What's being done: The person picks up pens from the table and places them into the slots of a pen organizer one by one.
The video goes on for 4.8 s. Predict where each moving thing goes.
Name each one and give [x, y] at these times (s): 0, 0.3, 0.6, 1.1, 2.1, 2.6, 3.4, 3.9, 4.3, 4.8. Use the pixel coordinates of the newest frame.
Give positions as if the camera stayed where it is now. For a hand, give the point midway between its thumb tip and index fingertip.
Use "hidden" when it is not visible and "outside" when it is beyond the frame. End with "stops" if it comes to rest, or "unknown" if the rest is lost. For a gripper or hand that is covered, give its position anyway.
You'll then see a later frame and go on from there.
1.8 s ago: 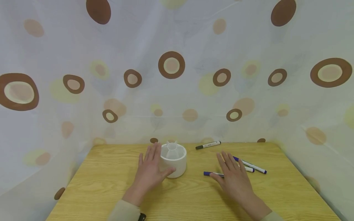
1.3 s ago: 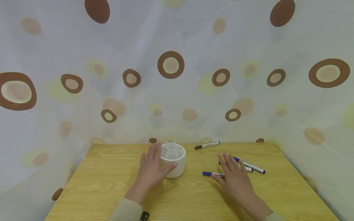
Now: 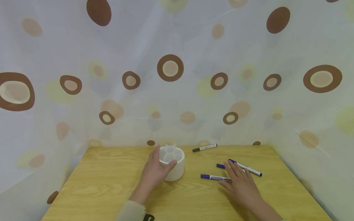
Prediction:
white round pen organizer: [171, 163] [174, 164] [176, 166] [176, 166] [177, 171] stops
white marker with blue cap: [217, 178] [217, 178] [217, 178] [217, 178] [217, 178] [217, 178] [217, 179] [217, 177] [217, 174] [217, 170]
left hand: [172, 151] [175, 152] [176, 154] [175, 156] stops
right hand: [224, 169] [227, 170] [230, 171] [231, 173] [232, 175] [231, 177] [231, 178] [231, 177] [230, 174] [230, 166]

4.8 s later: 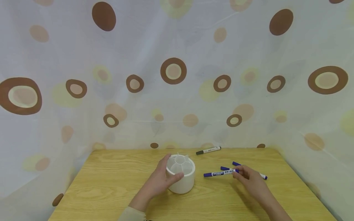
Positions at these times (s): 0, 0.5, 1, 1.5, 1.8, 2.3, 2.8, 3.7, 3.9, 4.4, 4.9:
white marker with blue cap: [221, 173] [222, 164] [216, 158] [210, 157] [208, 159] [203, 159] [200, 159] [191, 161] stops
right hand: [234, 169] [234, 159] [229, 152] [223, 152] [219, 153] [215, 152] [211, 151] [215, 146] stops

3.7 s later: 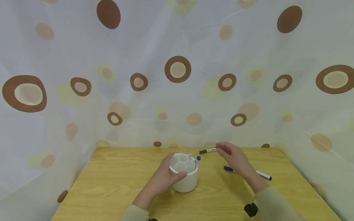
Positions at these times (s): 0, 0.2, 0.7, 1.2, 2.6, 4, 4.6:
white marker with black cap: [211, 150] [211, 150] [211, 150] [212, 150] [213, 154] [221, 150] [222, 150]
right hand: [219, 145] [219, 144] [219, 145] [220, 146] [225, 155] [231, 148] [233, 147]

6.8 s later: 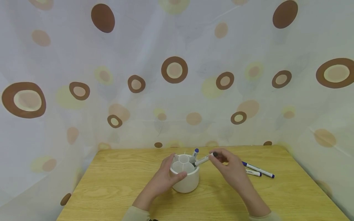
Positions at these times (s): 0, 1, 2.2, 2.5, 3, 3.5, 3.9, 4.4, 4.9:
white marker with black cap: [204, 160] [189, 166] stops
white marker with blue cap: [249, 172] [249, 172] [249, 172] [249, 172] [249, 172] [249, 172] [238, 175] stops
right hand: [212, 153] [210, 151] [241, 158] [247, 161] [251, 164] [252, 167] [252, 168] [253, 169] [253, 171]

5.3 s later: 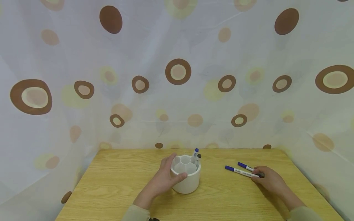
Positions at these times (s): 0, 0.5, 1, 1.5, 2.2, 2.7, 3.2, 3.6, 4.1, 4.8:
white marker with blue cap: [243, 173] [243, 170] [242, 163] [235, 156] [226, 152] [216, 154] [213, 156] [209, 158] [206, 158] [199, 161]
right hand: [252, 174] [253, 170] [251, 163] [246, 157] [236, 150] [226, 151] [223, 152] [217, 154] [212, 151] [205, 152]

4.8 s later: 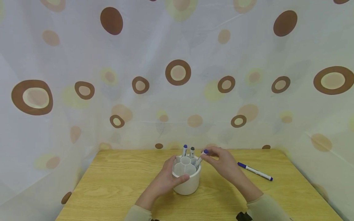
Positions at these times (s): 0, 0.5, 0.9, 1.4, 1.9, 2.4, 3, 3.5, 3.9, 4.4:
right hand: [205, 152] [208, 152] [217, 154] [224, 156] [228, 156] [234, 157] [245, 159] [253, 162] [259, 164] [263, 166]

